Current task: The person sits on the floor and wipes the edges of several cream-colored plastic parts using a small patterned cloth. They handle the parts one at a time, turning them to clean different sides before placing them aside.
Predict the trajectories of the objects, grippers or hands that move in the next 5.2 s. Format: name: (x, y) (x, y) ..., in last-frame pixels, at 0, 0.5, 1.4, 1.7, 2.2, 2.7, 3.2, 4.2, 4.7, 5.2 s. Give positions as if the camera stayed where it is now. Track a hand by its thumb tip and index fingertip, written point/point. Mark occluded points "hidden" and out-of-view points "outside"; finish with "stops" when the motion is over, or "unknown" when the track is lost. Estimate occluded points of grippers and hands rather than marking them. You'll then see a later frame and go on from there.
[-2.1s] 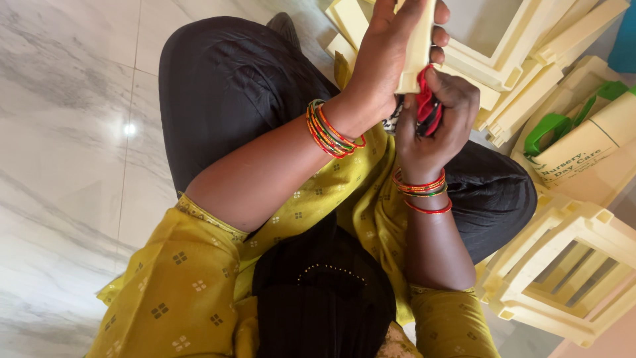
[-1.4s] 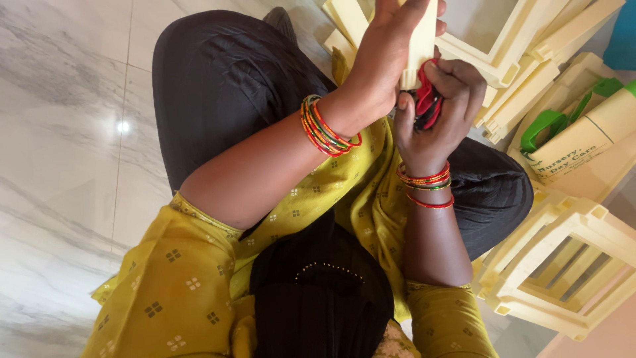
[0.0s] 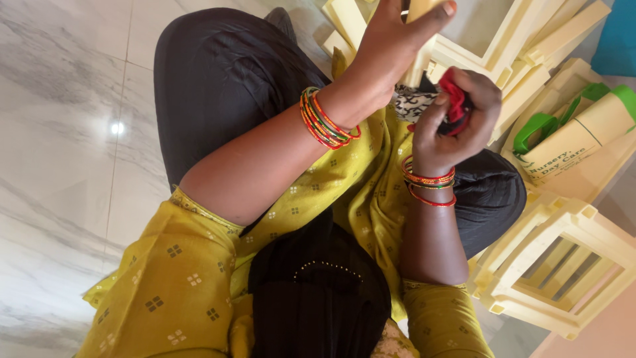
cream plastic bar: (421, 20) (415, 19) (426, 40) (426, 38) (423, 35) (432, 38) (428, 38) (428, 34) (419, 27) (427, 29)
red, black and white patterned cloth: (437, 102) (405, 100) (439, 110) (430, 113) (420, 114) (448, 119) (421, 120) (433, 106) (424, 109) (421, 108)
left hand: (446, 10)/outside (451, 6)/outside outside/(439, 18) outside/(456, 23) outside/(467, 2) outside/(455, 48) outside/(451, 52) outside/(437, 39) outside/(429, 12) (446, 0)/outside
right hand: (438, 91)/(449, 81) (406, 91)/(413, 80) (441, 92)/(459, 85) (430, 100)/(449, 85) (417, 101)/(433, 93) (448, 97)/(466, 94) (414, 101)/(433, 99) (423, 95)/(448, 78) (428, 105)/(435, 86) (426, 90)/(436, 79)

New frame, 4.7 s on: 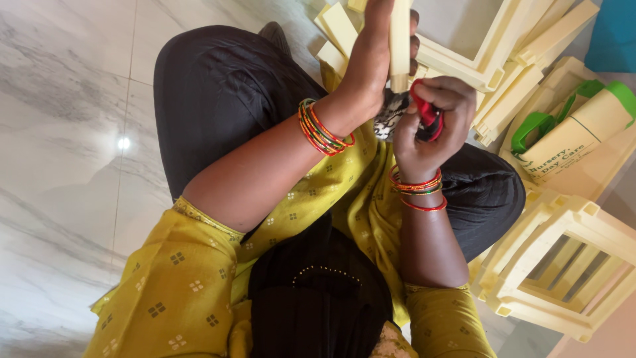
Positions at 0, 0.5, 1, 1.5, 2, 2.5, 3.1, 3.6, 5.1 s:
cream plastic bar: (400, 32) (408, 33) (407, 39) (412, 37) (410, 27) (408, 34) (412, 32) (411, 26) (410, 20)
red, black and white patterned cloth: (409, 110) (407, 110) (407, 103) (416, 104) (413, 115) (397, 109) (437, 107) (430, 106) (415, 109)
left hand: outside/(409, 17) (424, 5)/outside (419, 2)/(415, 1) (415, 18)/(412, 7) (441, 23)/(429, 14) (421, 8)/outside (417, 17)/(426, 27) (419, 21)/(426, 24) (418, 22)/outside
right hand: (413, 106)/(418, 88) (411, 92)/(419, 81) (397, 96)/(417, 78) (405, 91)/(428, 81) (413, 99)/(425, 94) (396, 102)/(403, 88) (445, 103)/(463, 94) (429, 87)/(452, 93) (416, 88)/(425, 90)

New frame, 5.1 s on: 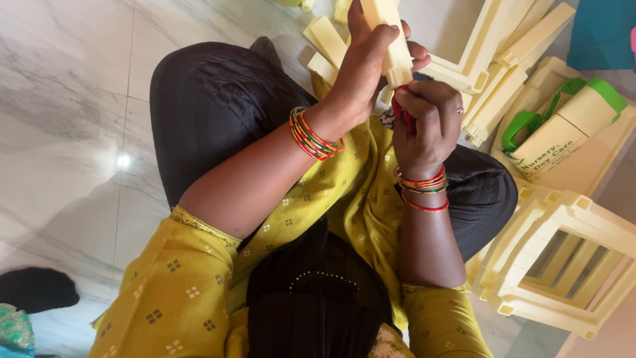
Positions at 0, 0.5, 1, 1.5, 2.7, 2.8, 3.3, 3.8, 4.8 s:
cream plastic bar: (389, 30) (386, 24) (411, 19) (479, 76) (481, 87) (482, 87) (486, 79) (481, 89) (471, 87)
red, black and white patterned cloth: (399, 112) (403, 111) (439, 111) (530, 105) (530, 130) (532, 129) (525, 111) (494, 140) (508, 126)
left hand: (395, 31)/outside (394, 30)/outside (410, 27)/(409, 1) (469, 105)/(481, 67) (457, 107)/(511, 68) (456, 107)/(509, 69) (452, 95)/(516, 57) (453, 100)/(516, 68) (461, 110)/(484, 74)
right hand: (399, 92)/(405, 93) (401, 95)/(409, 92) (453, 99)/(470, 72) (558, 97)/(583, 84) (518, 130)/(543, 117) (521, 130)/(545, 114) (501, 129)/(528, 102) (478, 126)/(495, 117) (497, 134)/(520, 109)

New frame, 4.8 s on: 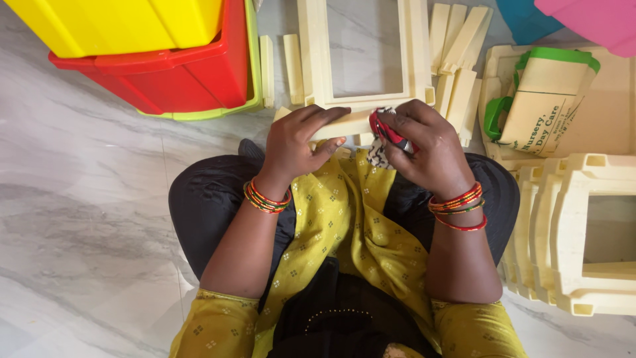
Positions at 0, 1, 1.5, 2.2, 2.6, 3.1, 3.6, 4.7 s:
cream plastic bar: (343, 124) (345, 125) (344, 124) (345, 119) (346, 123) (333, 126) (352, 138) (339, 123)
red, black and white patterned cloth: (386, 135) (390, 139) (388, 130) (379, 126) (372, 112) (337, 131) (366, 107) (334, 127)
left hand: (347, 141)/(345, 112) (350, 141)/(338, 124) (351, 137)/(338, 119) (352, 128)/(341, 116) (332, 110)/(351, 114) (319, 105)/(338, 93) (344, 119)/(359, 105) (325, 102)/(335, 91)
right hand: (385, 144)/(382, 120) (373, 143)/(387, 126) (368, 131)/(397, 123) (376, 103)/(378, 103) (374, 99)/(375, 84) (341, 125)/(327, 109) (372, 105)/(356, 83) (335, 123)/(325, 110)

